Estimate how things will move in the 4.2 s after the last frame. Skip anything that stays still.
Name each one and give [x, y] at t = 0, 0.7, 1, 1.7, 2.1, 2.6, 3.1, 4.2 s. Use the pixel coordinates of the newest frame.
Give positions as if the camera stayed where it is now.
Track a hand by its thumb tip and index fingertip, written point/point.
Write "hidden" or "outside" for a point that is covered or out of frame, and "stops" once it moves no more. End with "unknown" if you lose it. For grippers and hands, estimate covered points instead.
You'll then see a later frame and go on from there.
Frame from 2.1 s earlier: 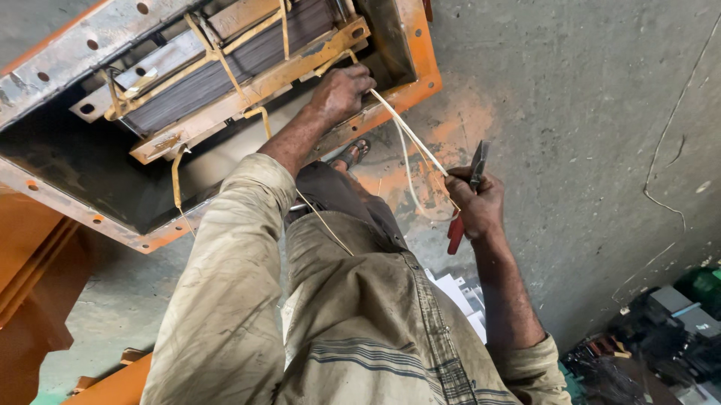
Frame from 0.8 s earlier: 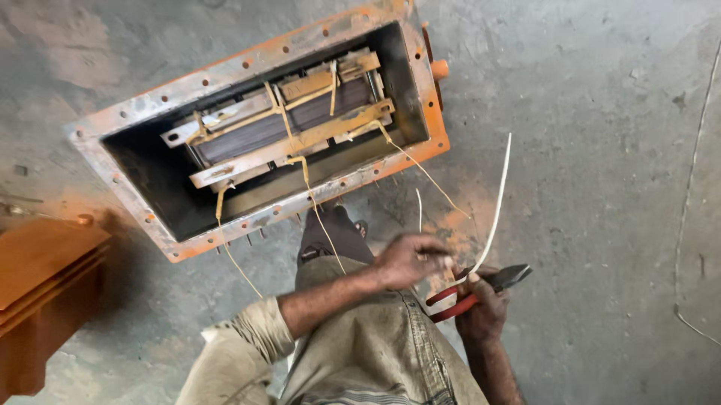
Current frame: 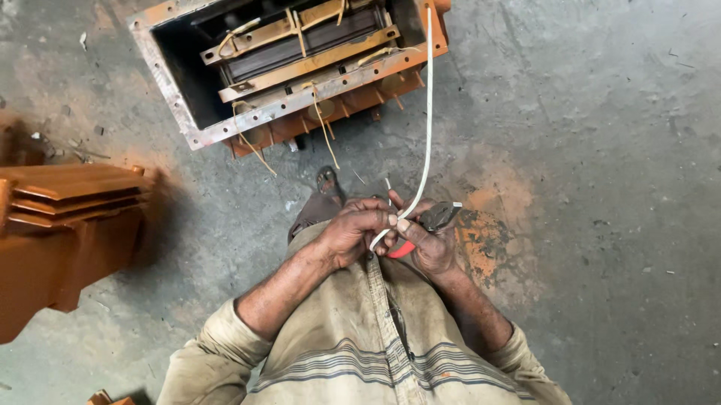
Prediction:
red-handled pliers: [426, 225] [336, 254] [313, 249] [282, 261] [270, 268] [221, 371] [231, 375] [304, 257]
white insulating sleeve: [429, 129] [266, 173] [212, 163] [240, 178] [229, 190] [115, 300] [153, 307] [274, 187]
white insulating sleeve: hidden hidden hidden hidden hidden [125, 327] [216, 328] [109, 396]
left hand: [390, 217]/[395, 220] [264, 238]/[267, 245] [229, 231]/[234, 238] [239, 260]/[239, 260] [231, 269]/[238, 272] outside outside outside
right hand: [405, 223]/[409, 218] [324, 288]/[324, 245] [319, 287]/[326, 269] [291, 300]/[289, 278] [286, 298]/[282, 274] [233, 394]/[225, 346] [239, 403]/[234, 386] [327, 242]/[304, 227]

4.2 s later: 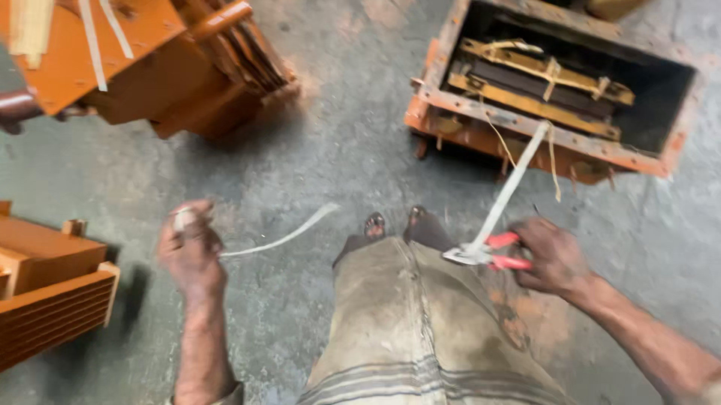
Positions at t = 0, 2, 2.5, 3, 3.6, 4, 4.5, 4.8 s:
red-handled pliers: [487, 254] [706, 157] [680, 164] stops
white insulating sleeve: [513, 182] hidden [668, 156] outside outside outside outside outside
white insulating sleeve: [276, 242] hidden [611, 158] [679, 205] [606, 187] [641, 164] [655, 185] [661, 183]
right hand: [517, 257]/[511, 231] [675, 157]/outside [668, 187]/[703, 188] [706, 230]/[697, 223] [691, 233]/[672, 229] outside [720, 231]/outside outside

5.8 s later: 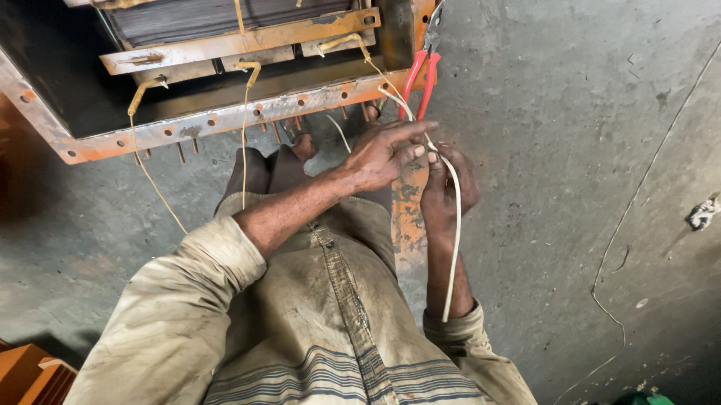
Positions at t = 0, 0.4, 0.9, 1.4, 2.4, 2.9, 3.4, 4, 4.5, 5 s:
white insulating sleeve: [457, 225] [428, 140] [404, 96] [407, 86] [400, 94] [399, 85] [403, 97] [404, 97] [405, 93] [410, 86]
white insulating sleeve: [402, 106] [368, 112] [357, 137] [342, 138] hidden hidden hidden [305, 106] hidden hidden
left hand: [420, 150]/[428, 126] [391, 151]/[388, 108] [376, 151]/[368, 113] [362, 149]/[355, 115] [358, 59]/[369, 29] [369, 71]/[384, 49] [375, 69]/[388, 52] [378, 70]/[386, 67] [370, 70]/[375, 69] [353, 68]/[364, 51]
right hand: [432, 154]/[438, 150] [387, 84]/[391, 77] [403, 92]/[406, 85] [413, 89]/[420, 82] [412, 93]/[424, 75] [402, 98]/[414, 96] [404, 113]/[416, 108] [420, 126]/[424, 114] [422, 121]/[419, 113] [410, 133]/[414, 97]

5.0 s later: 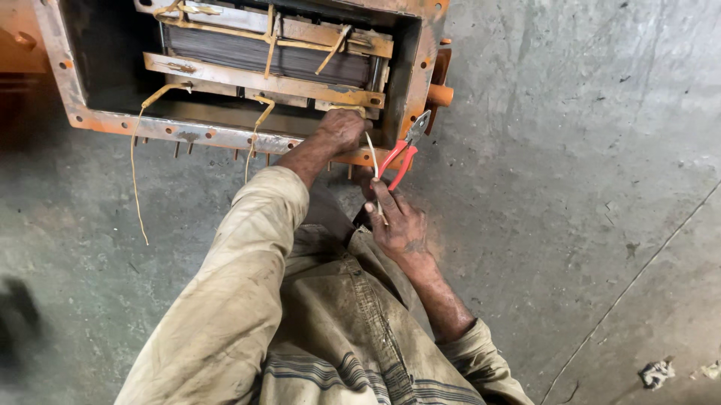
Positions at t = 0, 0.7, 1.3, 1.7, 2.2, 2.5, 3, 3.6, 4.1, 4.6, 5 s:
red-handled pliers: [406, 149] [429, 151] [311, 274] [326, 298] [323, 308] [294, 304] [281, 267] [275, 260] [275, 254] [277, 257] [283, 254]
white insulating sleeve: [375, 171] [353, 179] stops
white insulating sleeve: hidden [290, 196] [295, 198] [273, 230] [279, 224] [268, 218] [287, 206] [272, 198] [278, 195] stops
left hand: [355, 135]/[369, 125] [275, 219]/[284, 189] [293, 244]/[305, 233] [248, 210]/[260, 199] [245, 158]/[256, 162] [247, 144]/[257, 152] [279, 119]/[284, 107] [276, 137]/[294, 118] [269, 135]/[299, 140] [271, 135]/[303, 141] [271, 135]/[295, 141]
right hand: [372, 207]/[383, 179] [412, 148]/[428, 148] [296, 258]/[310, 252] [308, 283]/[317, 280] [304, 293]/[320, 282] [283, 287]/[297, 281] [276, 255]/[286, 251] [270, 246]/[279, 239] [268, 240]/[281, 230] [268, 244]/[282, 234] [272, 245]/[286, 234]

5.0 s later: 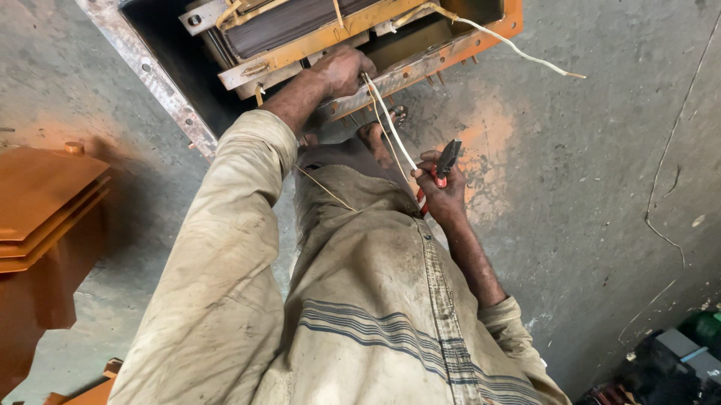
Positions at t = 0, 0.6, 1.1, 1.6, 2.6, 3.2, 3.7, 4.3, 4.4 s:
red-handled pliers: [442, 171] [445, 174] [442, 204] [445, 203] [488, 207] [524, 208] [425, 259] [367, 287] [362, 296]
white insulating sleeve: [391, 126] [396, 131] [394, 145] [393, 141] [449, 202] [422, 219] [376, 197] [351, 243] [349, 253]
left hand: [351, 81]/[374, 74] [354, 79]/[369, 75] [350, 83]/[361, 79] [351, 80]/[364, 73] [458, 221]/[472, 205] [402, 223]/[400, 223] [346, 237]/[350, 236] [330, 274]/[330, 270] [328, 287]/[325, 281]
right hand: [417, 174]/[424, 157] [422, 181]/[429, 168] [421, 205]/[425, 207] [423, 202]/[427, 204] [459, 209]/[462, 209] [515, 201]/[511, 189] [429, 285]/[424, 249] [379, 315]/[365, 292] [375, 325]/[358, 301]

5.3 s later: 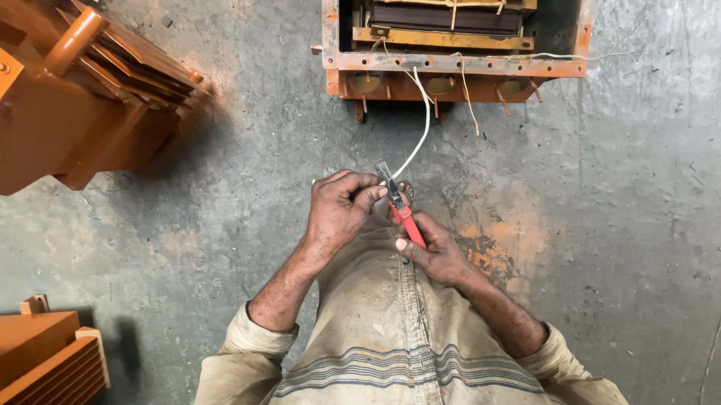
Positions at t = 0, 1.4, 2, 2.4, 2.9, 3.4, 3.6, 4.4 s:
red-handled pliers: [400, 207] [347, 254] [340, 285] [328, 200] [220, 187] [211, 113] [191, 101] outside
white insulating sleeve: [424, 135] [335, 143] [297, 91] [353, 132] [60, 155] outside outside outside
short bent white sleeve piece: hidden hidden hidden [51, 265] [96, 172] outside outside [68, 146]
left hand: [379, 190]/[377, 186] [337, 259]/[301, 205] [294, 356]/[296, 338] [83, 278]/[63, 270] [114, 173]/[129, 159] outside/[8, 119] outside [75, 142]/[89, 139]
right hand: [399, 245]/[399, 233] [345, 262]/[355, 228] [341, 237]/[331, 220] [357, 192]/[341, 172] [259, 175]/[240, 162] [238, 135]/[236, 124] [215, 127]/[219, 117] [13, 100]/outside

